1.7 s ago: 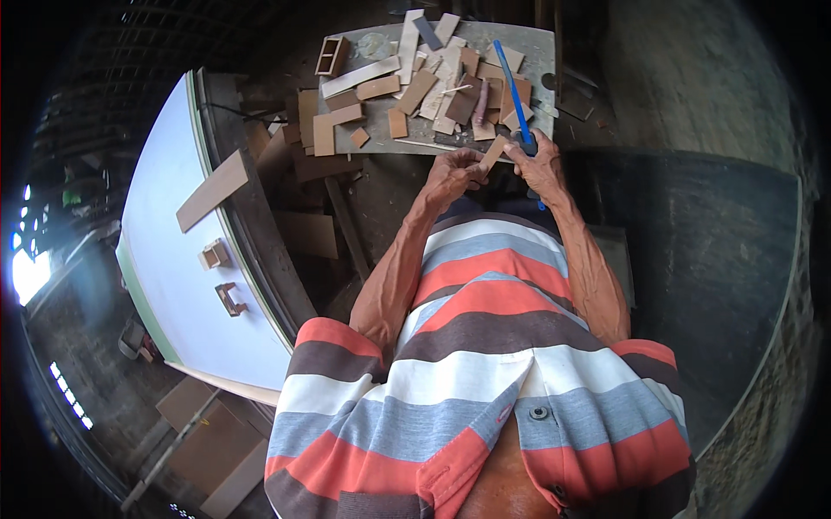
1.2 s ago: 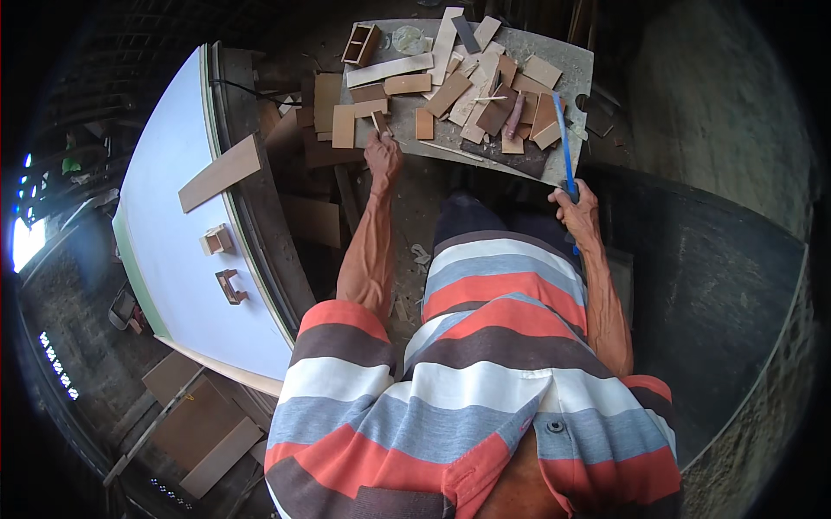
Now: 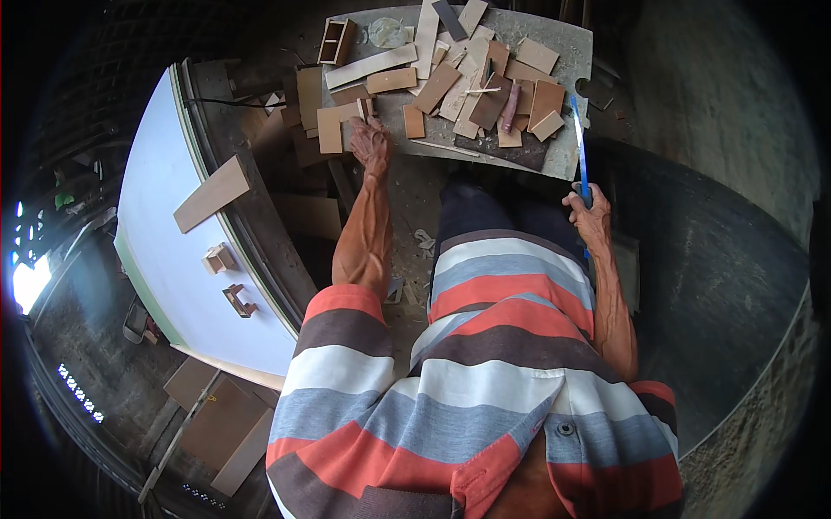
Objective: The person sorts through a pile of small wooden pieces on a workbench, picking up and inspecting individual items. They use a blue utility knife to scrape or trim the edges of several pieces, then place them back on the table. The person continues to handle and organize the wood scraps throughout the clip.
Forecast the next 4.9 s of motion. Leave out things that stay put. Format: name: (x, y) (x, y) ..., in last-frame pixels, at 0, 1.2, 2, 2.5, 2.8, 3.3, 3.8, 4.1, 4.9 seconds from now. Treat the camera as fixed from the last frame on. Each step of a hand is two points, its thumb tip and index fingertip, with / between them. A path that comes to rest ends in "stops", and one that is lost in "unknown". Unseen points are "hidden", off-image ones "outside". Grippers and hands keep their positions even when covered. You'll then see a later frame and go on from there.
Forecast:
blue hacksaw blade knife: (583, 171) hidden (581, 169) (581, 168) (582, 164) (594, 180) (585, 194) (578, 196) (570, 181)
small narrow wooden strip: (361, 110) (363, 111) (363, 111) (364, 110) (368, 109) (556, 149) (565, 154) stops
left hand: (372, 118)/(364, 125) (373, 120)/(366, 126) (373, 119)/(366, 126) (375, 120)/(367, 126) (377, 118)/(369, 125) (558, 152)/(545, 155) (567, 156)/(555, 152) (563, 157)/(552, 146) (571, 154)/(562, 149)

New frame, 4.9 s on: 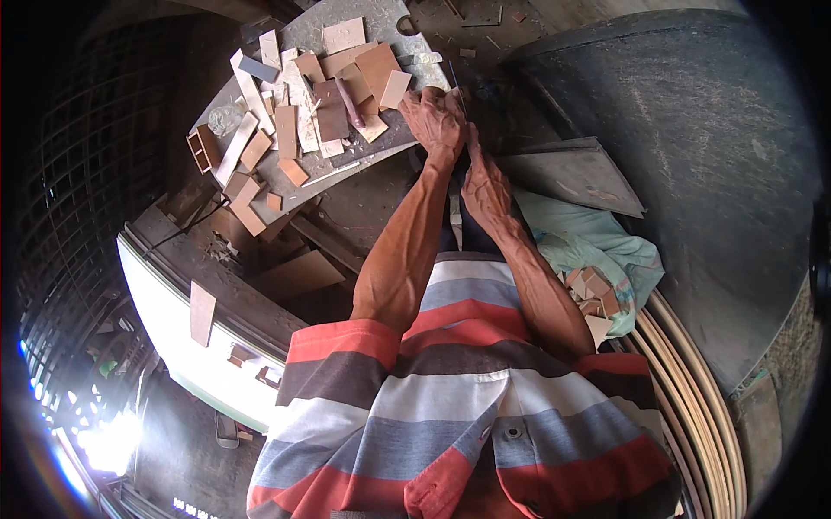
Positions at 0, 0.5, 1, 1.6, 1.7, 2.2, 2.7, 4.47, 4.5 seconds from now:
right hand: (473, 172)/(476, 126) (470, 174)/(474, 127) (472, 171)/(475, 122) (471, 160)/(474, 112) (474, 159)/(475, 112) (478, 159)/(477, 114) (474, 159)/(477, 116) (467, 163)/(471, 153) (466, 162)/(470, 154)

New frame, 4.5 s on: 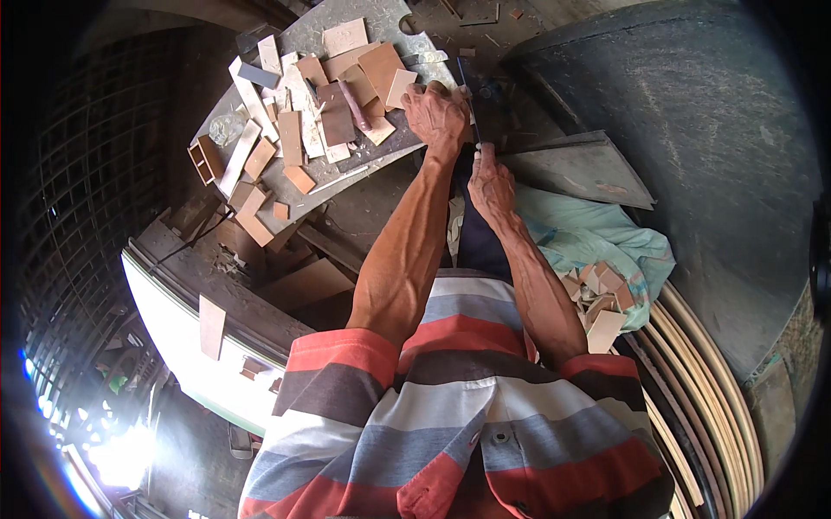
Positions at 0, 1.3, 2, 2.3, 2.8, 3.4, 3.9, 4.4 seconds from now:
blue hacksaw blade knife: (474, 123) (472, 109) (514, 136) (521, 153) (527, 160) stops
small narrow wooden strip: (462, 93) (459, 96) (335, 172) (266, 208) (259, 197) stops
left hand: (458, 93)/(443, 95) (464, 98)/(448, 95) (342, 175)/(338, 170) (271, 206)/(268, 211) (266, 196)/(263, 200) stops
right hand: (476, 162)/(479, 153) (475, 139)/(477, 134) (509, 158)/(504, 156) (516, 167)/(511, 166) (521, 177)/(516, 177) unknown

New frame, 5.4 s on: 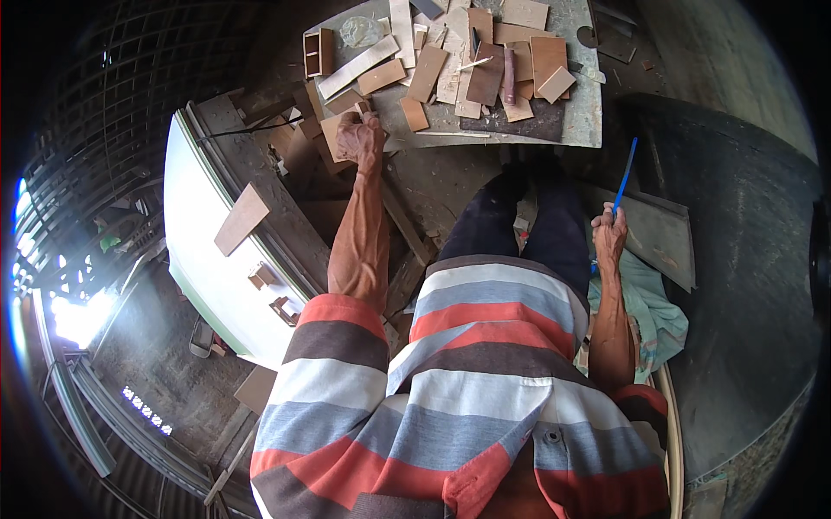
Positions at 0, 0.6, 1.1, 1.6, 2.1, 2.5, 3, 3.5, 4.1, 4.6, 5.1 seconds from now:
blue hacksaw blade knife: (618, 200) (598, 167) (565, 162) (568, 172) (573, 173) (576, 170) (578, 169) (581, 169) (585, 166) (553, 166) (551, 167)
small narrow wooden strip: (360, 113) (504, 108) (499, 118) (361, 120) (359, 116) (359, 115) (361, 115) (362, 114) (394, 104) (525, 125) (534, 124)
left hand: (368, 114)/(363, 120) (505, 114)/(504, 108) (498, 125)/(496, 122) (369, 128)/(365, 128) (371, 121)/(363, 127) (371, 121)/(364, 127) (373, 120)/(364, 128) (374, 119)/(365, 126) (401, 111)/(391, 117) (523, 133)/(513, 135) (530, 133)/(521, 133)
right hand: (608, 208)/(605, 205) (592, 185)/(589, 169) (570, 187)/(568, 172) (570, 196)/(566, 183) (575, 200)/(571, 186) (578, 199)/(574, 185) (579, 198)/(576, 184) (581, 198)/(577, 185) (584, 196)/(580, 184) (562, 193)/(564, 180) (562, 198)/(562, 186)

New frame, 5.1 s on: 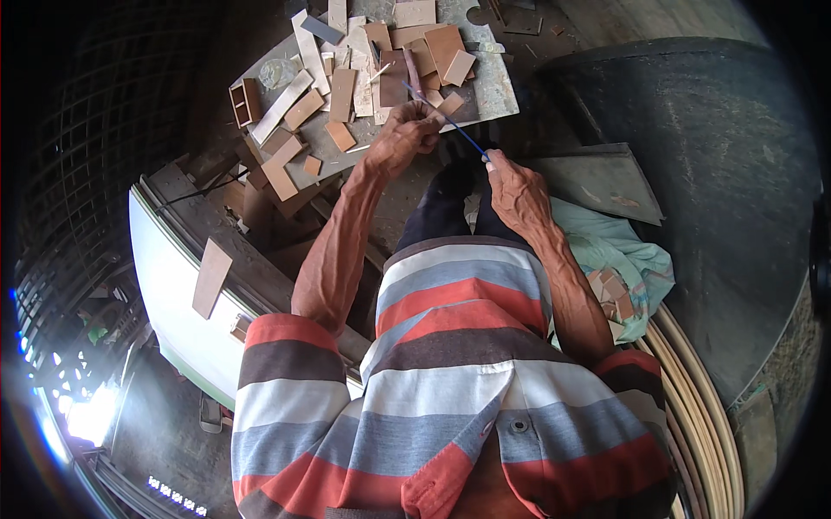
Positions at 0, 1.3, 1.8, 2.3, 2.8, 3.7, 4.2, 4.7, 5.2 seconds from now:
blue hacksaw blade knife: (473, 143) (532, 122) (535, 112) (552, 134) (549, 136) (550, 133) (546, 137) stops
small narrow wooden strip: (445, 109) (486, 105) (508, 131) (514, 90) (517, 90) stops
left hand: (444, 118)/(436, 121) (486, 113)/(490, 116) (492, 121)/(488, 110) (502, 93)/(498, 86) (503, 95)/(501, 84) stops
right hand: (492, 167)/(489, 157) (503, 138)/(503, 141) (527, 139)/(527, 137) (552, 151)/(553, 133) (552, 165)/(551, 132) (556, 168)/(563, 135) (558, 174)/(557, 138) stops

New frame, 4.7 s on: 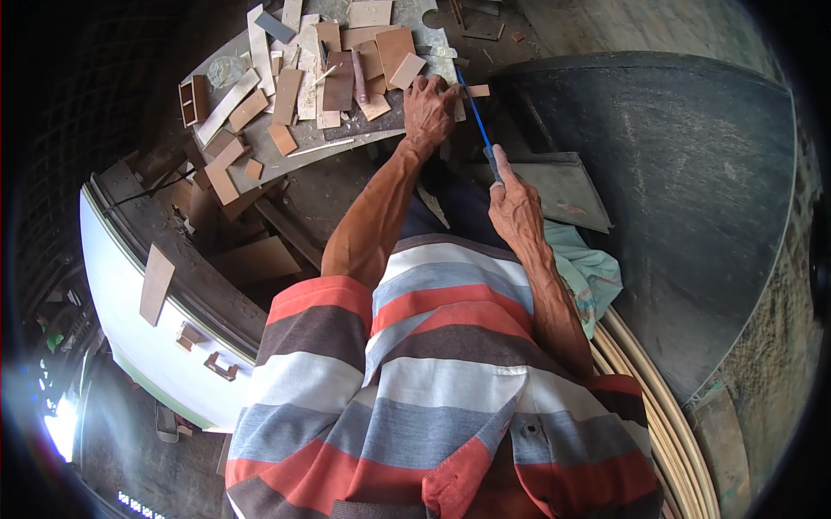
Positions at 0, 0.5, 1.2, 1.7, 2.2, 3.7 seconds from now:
blue hacksaw blade knife: (488, 145) (487, 143) (472, 112) (474, 107) (478, 117) (475, 103)
right hand: (501, 185)/(501, 146) (501, 185)/(498, 146) (480, 161)/(482, 122) (486, 149)/(485, 117) (490, 144)/(489, 111) (489, 141)/(488, 119)

